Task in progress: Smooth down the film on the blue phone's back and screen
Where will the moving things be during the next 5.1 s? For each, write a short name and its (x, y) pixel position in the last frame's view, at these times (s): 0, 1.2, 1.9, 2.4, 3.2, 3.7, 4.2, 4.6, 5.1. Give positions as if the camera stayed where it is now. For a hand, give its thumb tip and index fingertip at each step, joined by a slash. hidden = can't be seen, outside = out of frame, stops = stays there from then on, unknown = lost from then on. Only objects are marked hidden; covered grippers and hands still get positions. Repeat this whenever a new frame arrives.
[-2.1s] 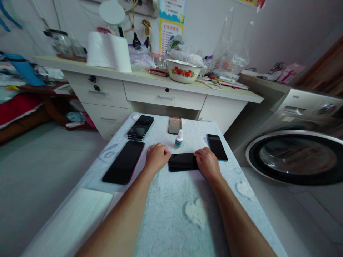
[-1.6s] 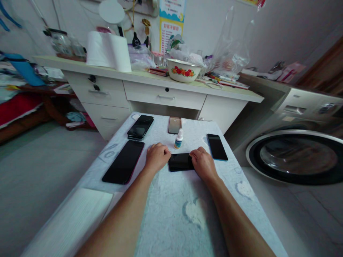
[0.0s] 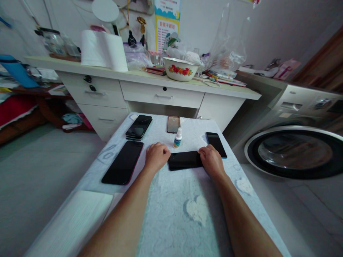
right hand: (201, 152)/(198, 152) (196, 152)/(194, 153) (186, 154)/(184, 156) (183, 153)/(182, 156) (179, 154)/(177, 156) (171, 155)/(169, 158) stops

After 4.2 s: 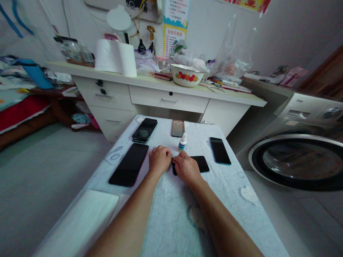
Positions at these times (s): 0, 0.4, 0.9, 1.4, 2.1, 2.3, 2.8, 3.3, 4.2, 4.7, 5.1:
right hand: (177, 162)/(173, 163) (177, 161)/(173, 162) (176, 160)/(173, 162) (178, 165)/(174, 166) (181, 172)/(176, 173) (180, 171)/(175, 172) (179, 168)/(175, 170) (178, 174)/(174, 175) (187, 162)/(184, 162) (179, 165)/(176, 166) (188, 160)/(186, 160)

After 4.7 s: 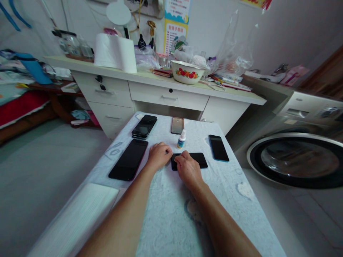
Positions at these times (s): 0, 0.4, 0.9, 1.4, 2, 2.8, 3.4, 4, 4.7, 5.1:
right hand: (178, 161)/(174, 162) (187, 156)/(184, 156) (183, 159)/(179, 157) (180, 163)/(175, 163) (179, 166)/(175, 167) (180, 165)/(177, 167) (179, 169)/(176, 170) stops

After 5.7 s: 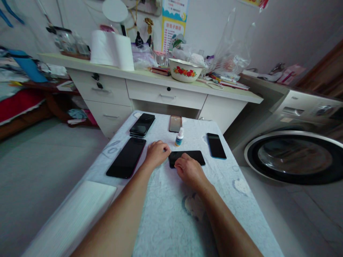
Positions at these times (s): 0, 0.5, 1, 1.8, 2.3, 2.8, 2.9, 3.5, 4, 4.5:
right hand: (179, 166)/(176, 169) (177, 166)/(175, 168) (179, 168)/(175, 168) (186, 166)/(183, 166) (184, 166)/(181, 167) (189, 165)/(186, 166) stops

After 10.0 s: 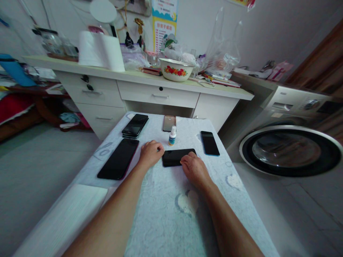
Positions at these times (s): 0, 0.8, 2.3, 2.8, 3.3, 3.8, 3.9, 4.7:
right hand: (183, 162)/(181, 163) (183, 162)/(181, 163) (183, 163)/(181, 163) (188, 161)/(186, 161) (179, 162)/(177, 163) (172, 166)/(169, 167) (175, 166)/(171, 166) (200, 162)/(197, 162)

